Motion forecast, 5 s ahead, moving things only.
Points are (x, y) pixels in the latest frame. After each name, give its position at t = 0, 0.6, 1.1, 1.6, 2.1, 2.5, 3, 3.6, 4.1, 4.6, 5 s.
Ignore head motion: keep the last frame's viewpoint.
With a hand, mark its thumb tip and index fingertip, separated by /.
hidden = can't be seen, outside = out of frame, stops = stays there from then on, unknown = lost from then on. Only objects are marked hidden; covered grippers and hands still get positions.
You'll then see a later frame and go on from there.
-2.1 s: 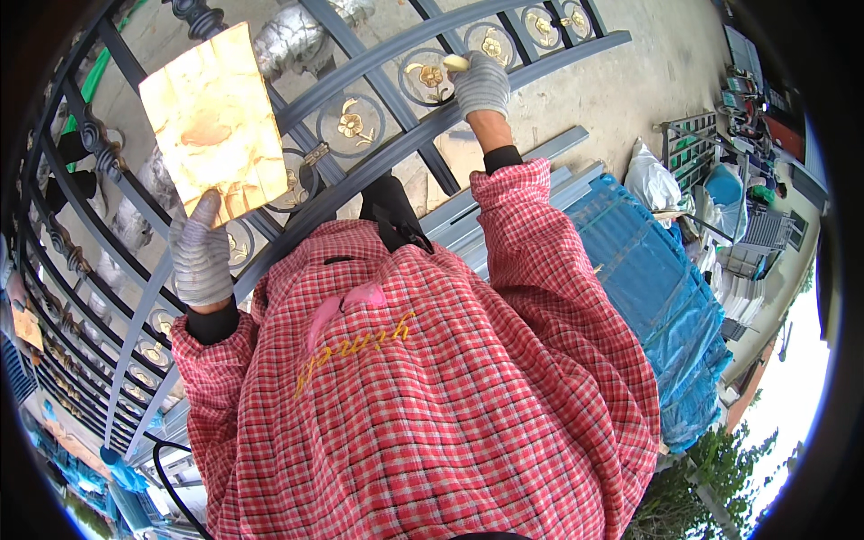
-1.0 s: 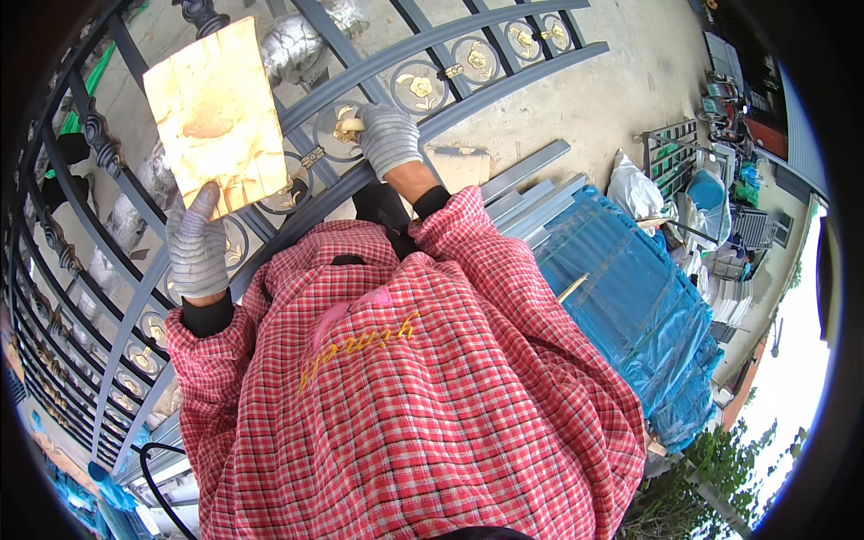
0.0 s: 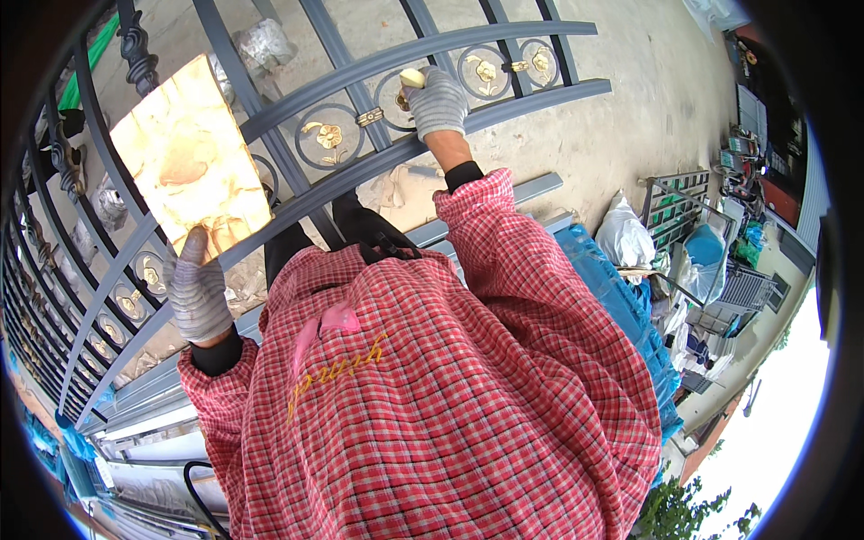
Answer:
gold-painted cardboard palette: (189, 161) (204, 173) (220, 162) (214, 164) (219, 158) (234, 156) (242, 151) (176, 298) (161, 316) (139, 333) (151, 306)
small paint-stained sponge: (412, 80) (403, 95) (484, 61) (476, 49) (580, 65) (554, 51) (584, 86) (282, 169) (204, 231) (174, 236) (193, 264)
left hand: (192, 235)/(189, 204) (214, 249)/(202, 213) (229, 248)/(217, 205) (226, 254)/(212, 211) (229, 251)/(214, 204) (249, 251)/(223, 201) (247, 235)/(236, 195) (201, 340)/(203, 306) (187, 346)/(184, 319) (175, 357)/(166, 335) (186, 339)/(176, 317)
right hand: (409, 85)/(424, 76) (408, 101)/(418, 87) (483, 70)/(499, 60) (464, 61)/(480, 49) (563, 60)/(578, 62) (551, 59)/(558, 53) (576, 83)/(585, 79) (276, 184)/(278, 153) (223, 261)/(196, 215) (203, 267)/(166, 224) (228, 288)/(181, 255)

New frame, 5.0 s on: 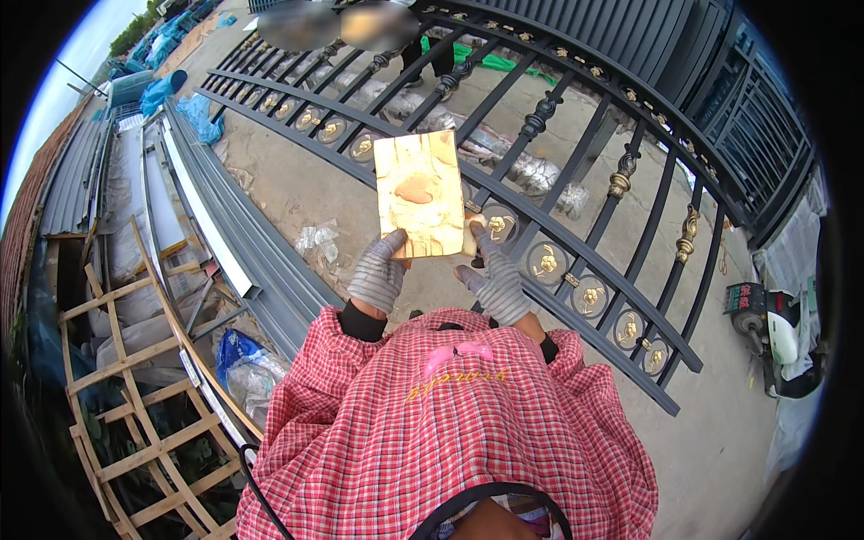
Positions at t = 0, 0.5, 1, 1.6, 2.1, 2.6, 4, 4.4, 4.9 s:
gold-painted cardboard palette: (419, 194) (432, 208) (434, 207) (386, 194) (367, 181) (351, 179) (388, 186) (404, 210) (439, 227)
small paint-stained sponge: (471, 234) hidden hidden hidden hidden hidden (447, 222) (490, 215) (481, 220)
left hand: (395, 234)/(401, 222) (411, 245)/(419, 232) (411, 241)/(421, 234) (378, 226)/(379, 218) (356, 216)/(358, 211) (344, 211)/(355, 206) (373, 223)/(383, 215) (390, 242)/(397, 237) (412, 248)/(418, 246)
right hand: (456, 270)/(476, 221) (423, 267)/(425, 229) (430, 257)/(427, 228) (568, 234)/(567, 214) (624, 395)/(624, 373) (420, 259)/(418, 235) (460, 225)/(454, 216) (503, 220)/(500, 209) (485, 222)/(491, 210)

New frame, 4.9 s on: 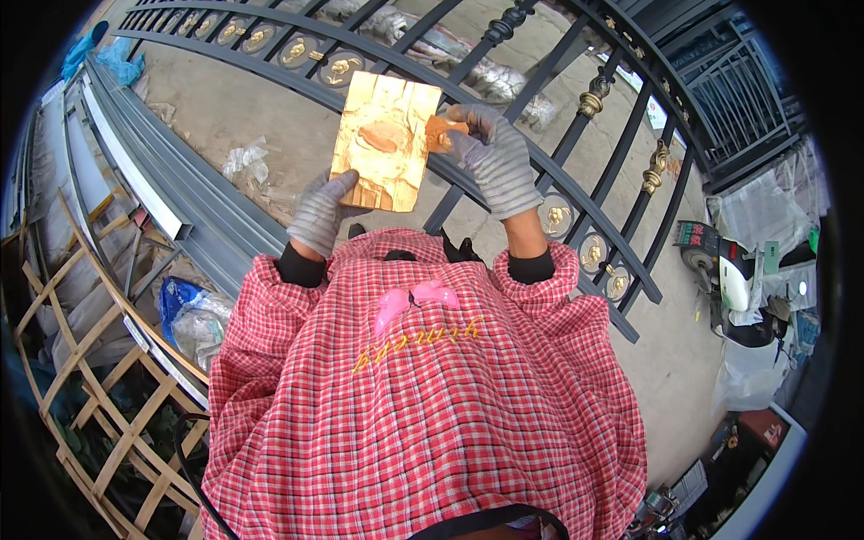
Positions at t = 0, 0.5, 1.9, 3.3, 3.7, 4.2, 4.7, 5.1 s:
gold-painted cardboard palette: (385, 142) (390, 142) (480, 96) (465, 77) (455, 77) (462, 76) (456, 79) (455, 80)
small paint-stained sponge: (441, 134) hidden (618, 113) (604, 87) (608, 100) (578, 104) (580, 118) (582, 130)
left hand: (351, 169)/(358, 165) (359, 167)/(365, 163) (467, 114)/(459, 114) (455, 83)/(444, 95) (445, 84)/(435, 94) (449, 83)/(440, 93) (441, 93)/(433, 94) (442, 90)/(432, 98)
right hand: (447, 136)/(455, 121) (405, 153)/(410, 134) (617, 117)/(624, 111) (604, 86)/(608, 85) (608, 105)/(609, 103) (582, 103)/(584, 101) (597, 113)/(597, 110) (589, 134)/(590, 131)

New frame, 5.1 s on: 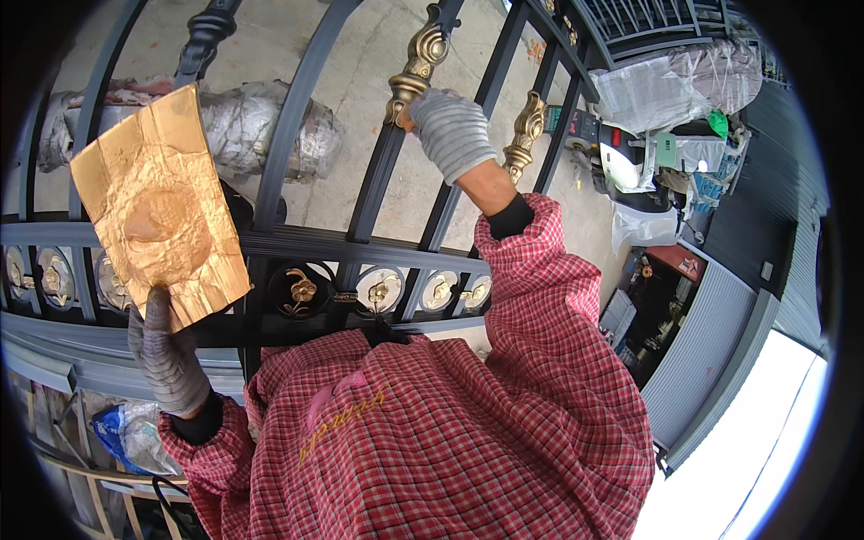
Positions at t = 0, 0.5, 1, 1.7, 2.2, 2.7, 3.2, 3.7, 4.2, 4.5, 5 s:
gold-painted cardboard palette: (161, 211) (161, 203) (144, 207) (147, 198) (156, 194) (146, 204) (144, 208) (148, 207) (148, 208) (150, 203) (159, 197)
small paint-stained sponge: (406, 119) (468, 68) (459, 47) (438, 33) (454, 26) (454, 40) (436, 67) (445, 39) (443, 31) (434, 65) (396, 71)
left hand: (150, 297)/(151, 264) (148, 293)/(150, 255) (134, 291)/(138, 256) (139, 281)/(135, 242) (149, 280)/(138, 236) (142, 289)/(133, 246) (137, 290)/(132, 250) (142, 291)/(138, 249) (137, 293)/(134, 248) (138, 286)/(137, 244) (147, 283)/(137, 239)
right hand: (419, 124)/(421, 116) (463, 81)/(474, 63) (460, 46)/(465, 42) (435, 36)/(449, 32) (447, 24)/(455, 29) (448, 37)/(458, 46) (430, 73)/(440, 73) (436, 43)/(443, 44) (434, 36)/(446, 34) (426, 72)/(438, 68) (400, 75)/(405, 69)

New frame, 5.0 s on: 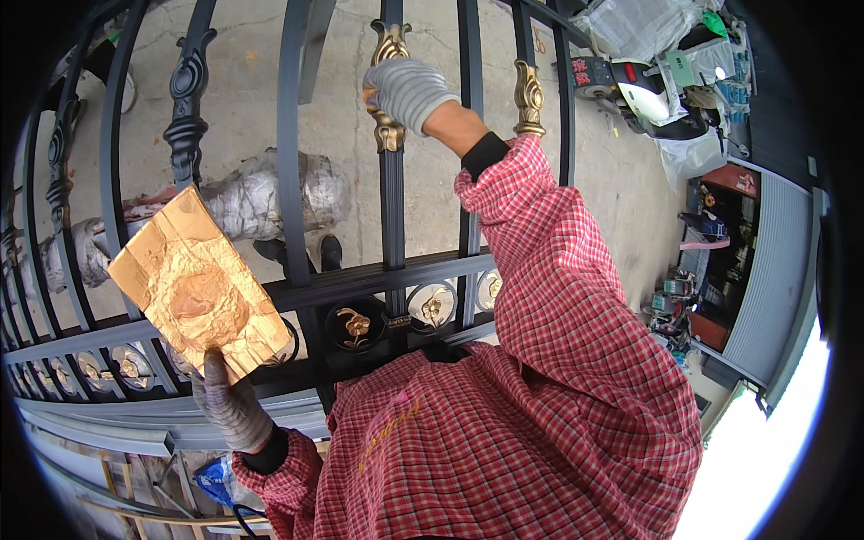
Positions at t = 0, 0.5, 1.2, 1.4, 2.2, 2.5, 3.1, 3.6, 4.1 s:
gold-painted cardboard palette: (197, 286) (195, 296) (201, 300) (194, 315) (190, 308) (191, 304) (193, 310) (201, 326) (212, 328)
small paint-stained sponge: (370, 94) (384, 69) (405, 33) (382, 34) (383, 33) (389, 33) (373, 33) (396, 36) (375, 37)
left hand: (207, 358)/(191, 323) (206, 366)/(201, 335) (210, 366)/(209, 337) (206, 376)/(205, 350) (199, 373)/(199, 344) (200, 370)/(198, 340) (208, 376)/(193, 344) (217, 392)/(205, 356) (236, 398)/(214, 358)
right hand: (375, 97)/(378, 88) (369, 115)/(363, 106) (409, 43)/(410, 24) (382, 34)/(383, 25) (378, 34)/(392, 24) (386, 36)/(405, 34) (375, 27)/(392, 30) (387, 35)/(404, 39) (370, 40)/(385, 41)

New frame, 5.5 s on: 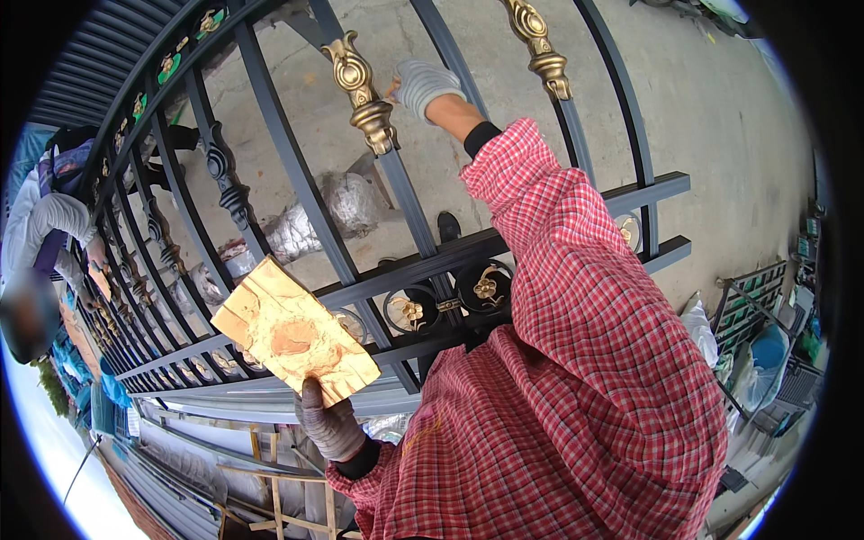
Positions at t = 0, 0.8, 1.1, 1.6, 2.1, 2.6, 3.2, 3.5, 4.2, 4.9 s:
gold-painted cardboard palette: (294, 332) (294, 329) (299, 329) (296, 329) (293, 328) (296, 317) stops
small paint-stained sponge: (393, 90) (380, 116) (378, 103) (372, 72) (368, 44) (358, 39) (386, 61) (368, 39) (379, 30) (390, 130)
left hand: (307, 386)/(301, 352) (306, 383)/(304, 352) (308, 380)/(304, 346) (307, 382)/(303, 348) (305, 378)/(300, 344) (305, 368)/(303, 335) stops
right hand: (377, 92)/(389, 83) (382, 117)/(400, 111) (376, 105)/(389, 99) (349, 82)/(358, 67) (363, 44)/(375, 43) (354, 49)/(370, 43) (378, 60)/(390, 57) (364, 38)/(378, 37) (386, 23)/(390, 25) (390, 135)/(398, 120)

